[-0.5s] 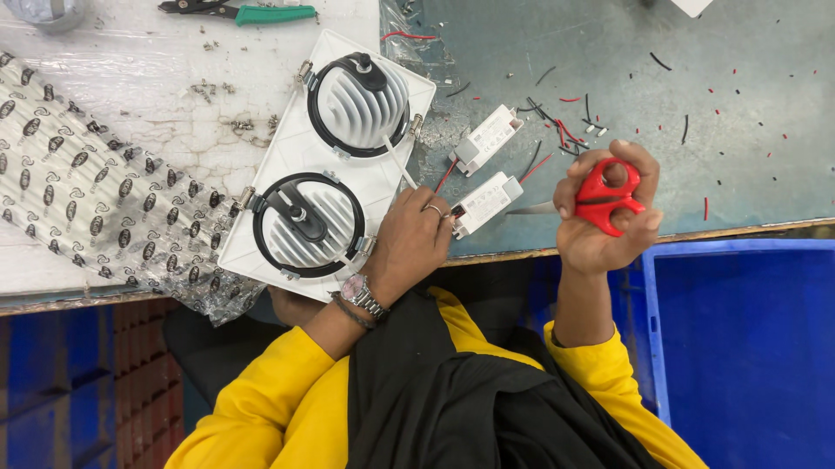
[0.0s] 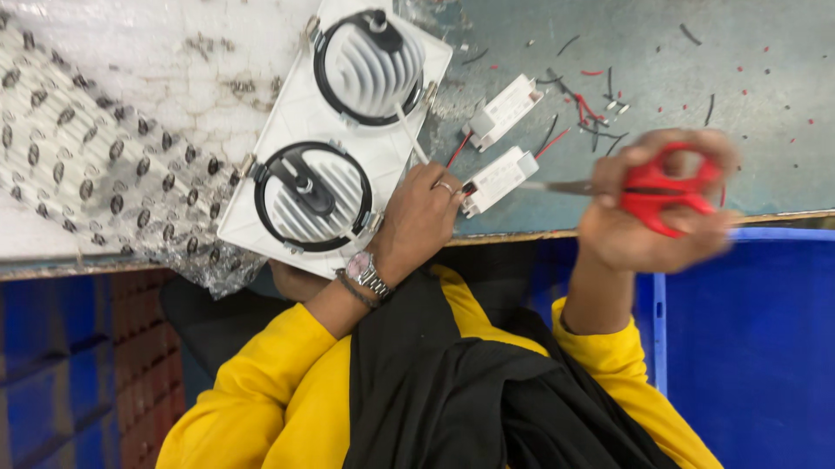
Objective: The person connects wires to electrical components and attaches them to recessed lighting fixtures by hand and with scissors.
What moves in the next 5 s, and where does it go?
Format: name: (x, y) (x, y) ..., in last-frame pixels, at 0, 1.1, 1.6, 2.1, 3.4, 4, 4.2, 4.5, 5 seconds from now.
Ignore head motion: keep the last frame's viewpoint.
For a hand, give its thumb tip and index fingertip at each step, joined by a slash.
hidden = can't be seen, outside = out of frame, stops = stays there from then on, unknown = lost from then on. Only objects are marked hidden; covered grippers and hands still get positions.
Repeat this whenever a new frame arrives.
red-handled scissors: (629, 190) (553, 170) (544, 172) (550, 174) (635, 156) (669, 156) (669, 156) (670, 158) (664, 162)
white twin recessed light fixture: (339, 135) (339, 135) (339, 135) (339, 135) (339, 135) (339, 135) (339, 135) (330, 131) (321, 111)
left hand: (459, 196)/(456, 194) (452, 193)/(450, 186) (452, 195)/(450, 187) (446, 202)/(453, 190) (461, 200)/(462, 190) (421, 230)/(412, 194) (290, 223)/(162, 178) (334, 236)/(257, 152) (329, 185)/(270, 128)
right hand: (741, 226)/(699, 145) (656, 179)/(598, 121) (637, 185)/(581, 132) (640, 196)/(588, 139) (621, 159)/(633, 116) (609, 129)/(613, 104) (606, 129)/(609, 106) (607, 133)/(610, 112) (598, 130)/(604, 113)

